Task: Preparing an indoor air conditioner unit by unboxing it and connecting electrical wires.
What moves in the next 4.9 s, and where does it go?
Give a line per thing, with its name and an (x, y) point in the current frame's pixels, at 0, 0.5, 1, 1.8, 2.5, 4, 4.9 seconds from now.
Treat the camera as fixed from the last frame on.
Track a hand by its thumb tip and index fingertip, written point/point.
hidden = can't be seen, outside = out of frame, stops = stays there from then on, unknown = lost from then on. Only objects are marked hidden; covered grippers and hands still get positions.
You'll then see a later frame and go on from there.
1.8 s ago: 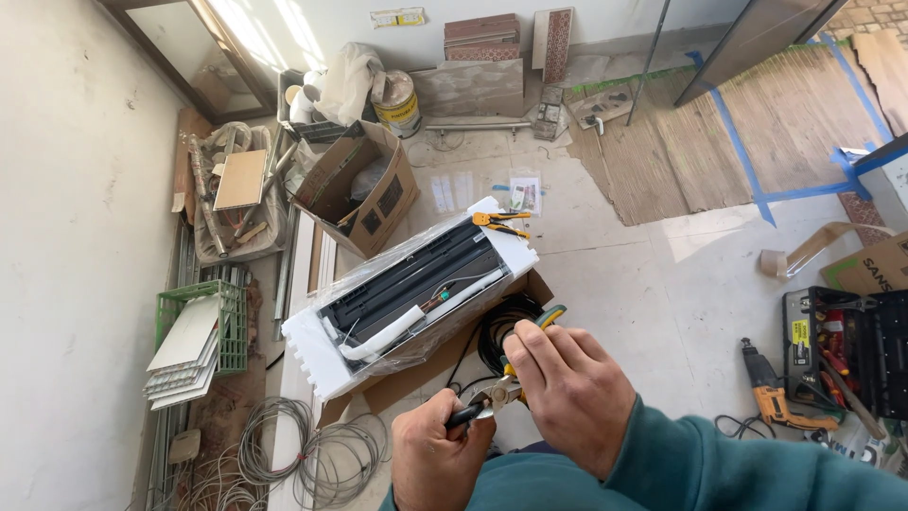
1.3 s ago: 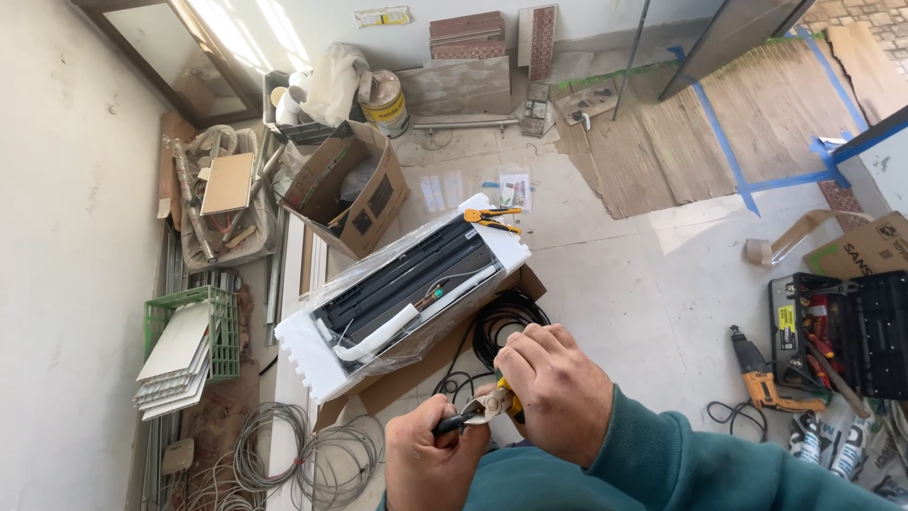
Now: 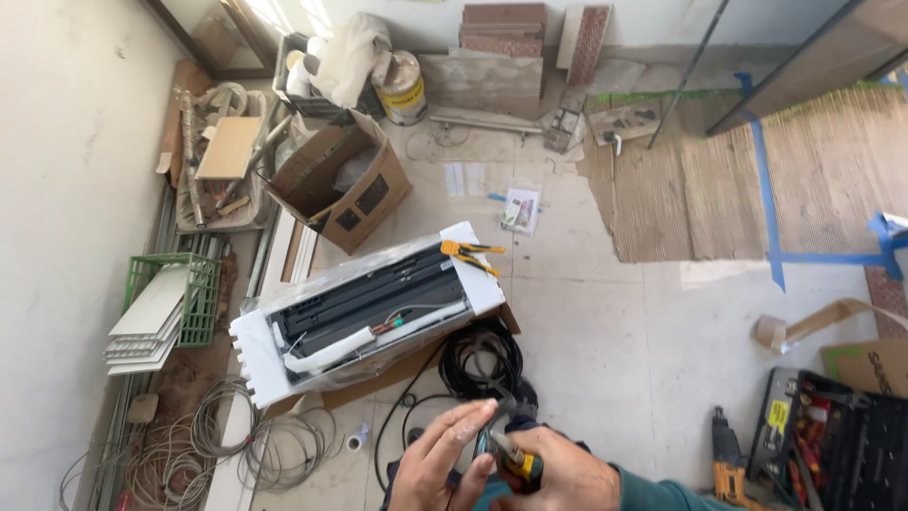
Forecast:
yellow-handled cutting pliers: (516, 458) (477, 433) (523, 419) (482, 432) (473, 453) (483, 426) (481, 473)
black electrical cable: (487, 437) (440, 417) (478, 420) (420, 460) (426, 454) (431, 432) (441, 494)
left hand: (488, 452)/(488, 411) (452, 442)/(424, 431) (357, 475)/(339, 477) (422, 464)/(423, 456) (438, 468)/(417, 447) (446, 460)/(421, 456) (437, 493)/outside
right hand: (500, 497)/(508, 474) (459, 479)/(476, 454) (507, 445)/(517, 429) (453, 443)/(443, 451) (438, 457)/(440, 451) (493, 433)/(495, 404) (479, 480)/(499, 463)

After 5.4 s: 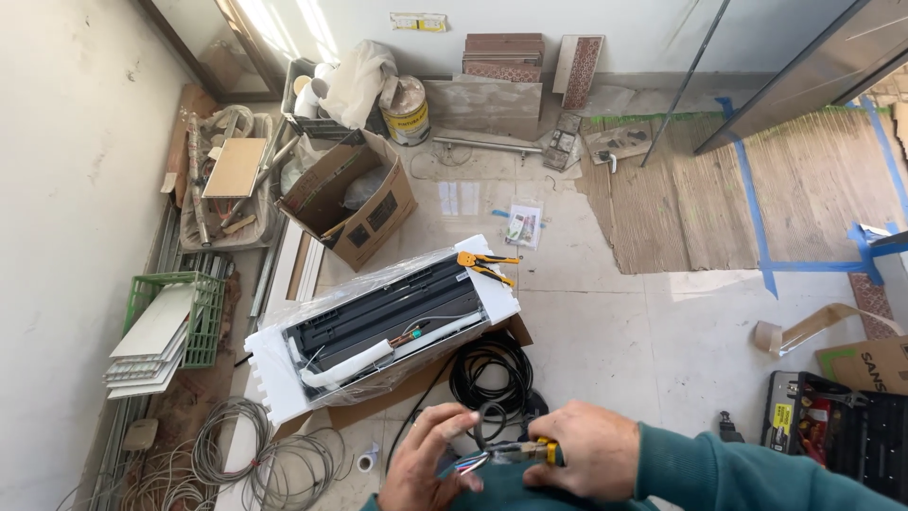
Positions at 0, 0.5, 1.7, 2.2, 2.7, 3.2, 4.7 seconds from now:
yellow-handled cutting pliers: (539, 451) (548, 484) (559, 445) (578, 464) (557, 383) (536, 383) (540, 371)
black electrical cable: (482, 456) (496, 483) (515, 463) (504, 495) (500, 383) (496, 385) (500, 409)
left hand: (487, 474)/(478, 428) (476, 466)/(496, 492) (524, 500)/(491, 508) (475, 498)/(453, 507) (506, 407)/(472, 360) (476, 393)/(467, 385) (485, 432)/(472, 456)
right hand: (525, 482)/(554, 468) outside/(549, 500) (552, 487)/(580, 458) (584, 484)/(591, 469) (550, 398)/(571, 389) (534, 395)/(553, 383) (546, 367)/(539, 346)

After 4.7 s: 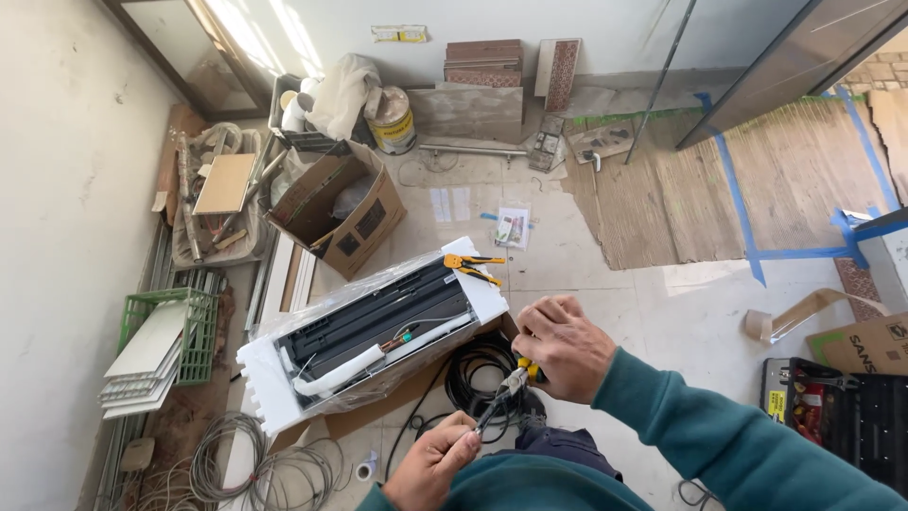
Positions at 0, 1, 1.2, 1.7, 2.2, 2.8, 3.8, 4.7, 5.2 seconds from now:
yellow-handled cutting pliers: (524, 372) (505, 395) (515, 394) (546, 381) (558, 367) (561, 367) (579, 343) (639, 321) (629, 307)
black electrical cable: (487, 413) (484, 393) (490, 393) (510, 379) (525, 367) (528, 373) (549, 379) (548, 386) (566, 358)
short piece of black cable sheath: hidden (499, 370) (507, 371) (529, 352) (533, 341) (541, 346) hidden hidden hidden
left hand: (473, 437)/(462, 462) (486, 404)/(483, 418) (491, 400)/(495, 414) (509, 385)/(503, 400) (515, 364)/(519, 386) (524, 371)/(523, 390) (540, 383)/(549, 378) (562, 389)/(548, 388) (563, 361)/(566, 375)
right hand: (530, 368)/(521, 348) (499, 407)/(509, 388) (497, 402)/(513, 390) (538, 399)/(542, 387) (565, 381)/(556, 350) (564, 377)/(553, 347) (563, 362)/(555, 361) (618, 340)/(618, 330) (590, 335)/(601, 326)

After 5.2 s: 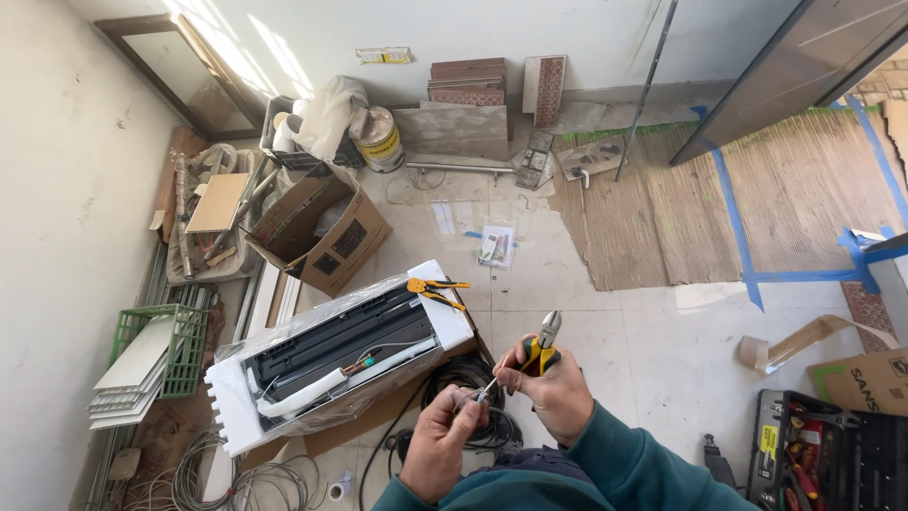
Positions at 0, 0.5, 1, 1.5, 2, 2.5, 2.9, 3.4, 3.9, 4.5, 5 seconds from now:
yellow-handled cutting pliers: (543, 349) (514, 393) (499, 395) (527, 382) (546, 352) (507, 391) (463, 380) (393, 351) (368, 375) (409, 398) hidden
black electrical cable: (475, 399) (472, 401) (464, 407) (466, 421) (458, 431) (438, 430) (377, 397) (356, 375) (354, 377) (400, 406) (386, 430)
yellow and black wire stripper: (434, 290) (434, 290) (434, 290) (434, 290) (434, 290) (434, 290) (434, 290) (434, 290) (438, 275) (469, 345) (531, 470)
left hand: (473, 402)/(476, 417) (475, 413)/(465, 429) (472, 411)/(466, 432) (474, 418)/(463, 419) (478, 437)/(466, 430) (436, 427)/(454, 412) (382, 385)/(390, 405) (368, 371)/(364, 380) (369, 374)/(366, 381) (403, 406)/(401, 401) (382, 433)/(387, 437)
right hand: (500, 376)/(515, 368) (512, 401)/(512, 376) (514, 403)/(504, 370) (503, 387)/(508, 389) (517, 365)/(511, 353) (489, 398)/(489, 402) (456, 387)/(453, 388) (384, 365)/(397, 344) (441, 305)/(445, 272) (461, 369)/(485, 346) (526, 494)/(537, 484)

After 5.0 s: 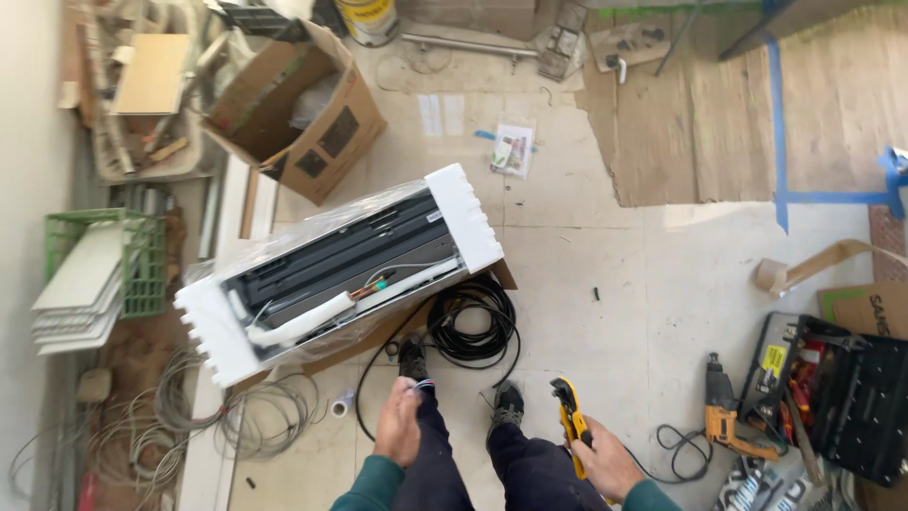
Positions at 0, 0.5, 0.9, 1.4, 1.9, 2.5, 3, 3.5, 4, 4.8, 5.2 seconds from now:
black electrical cable: (417, 387) (469, 474) (427, 501) (391, 407) (438, 333) (533, 454) (510, 460) stops
yellow and black wire stripper: (573, 420) (536, 443) (487, 461) (469, 448) (492, 415) outside outside outside outside outside outside
left hand: (414, 391)/(418, 394) (467, 481)/(468, 475) (428, 510)/outside (404, 417)/(408, 405) (461, 347)/(459, 340) (564, 464)/(553, 467) (538, 477)/(533, 480) (533, 464)/(531, 458) (522, 461)/(529, 457) (518, 462)/(500, 455) (525, 460)/(511, 450)
right hand: (569, 444)/(575, 431) (499, 485)/(494, 454) (452, 487)/(452, 461) (447, 500)/(450, 458) (497, 474)/(471, 424) outside outside outside outside/(561, 484) outside outside

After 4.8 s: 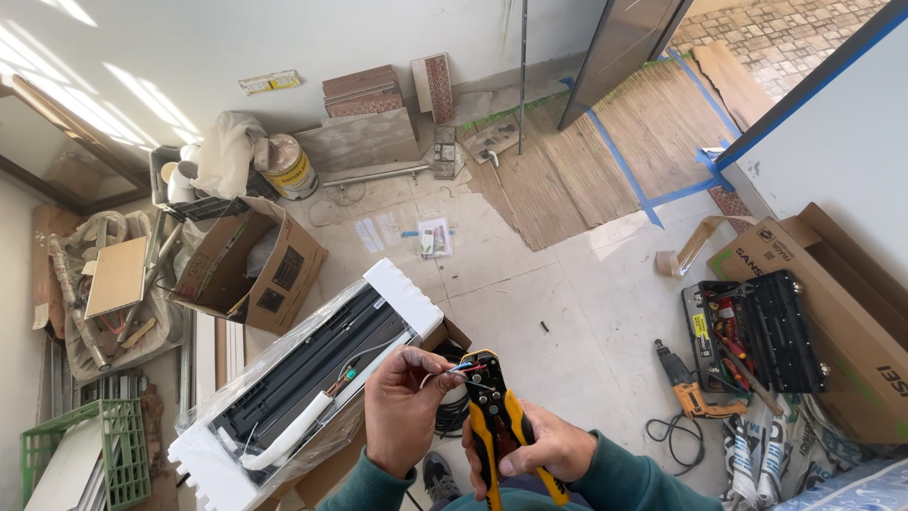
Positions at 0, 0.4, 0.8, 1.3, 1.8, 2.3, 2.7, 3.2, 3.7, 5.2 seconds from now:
black electrical cable: (448, 370) (450, 372) (443, 368) (454, 378) (453, 381) (452, 380) (460, 383) (455, 382) stops
yellow and black wire stripper: (497, 417) (496, 415) (528, 394) (493, 406) (494, 414) (546, 372) (519, 370) (531, 372) (503, 405) (539, 383)
left hand: (454, 375)/(438, 370) (459, 374)/(446, 368) (446, 364)/(434, 361) (456, 372)/(447, 372) (458, 374)/(448, 374) (453, 371)/(445, 370) (460, 376)/(455, 376) (453, 366)/(453, 367) (463, 377)/(453, 376) (451, 370)/(447, 372)
right hand: (512, 458)/(468, 432) (505, 453)/(475, 432) (524, 422)/(494, 402) (502, 446)/(465, 420) (502, 450)/(471, 428) (533, 397)/(512, 370) (506, 402)/(490, 362) (508, 413)/(496, 363) (507, 445)/(478, 408) (532, 416)/(507, 381)

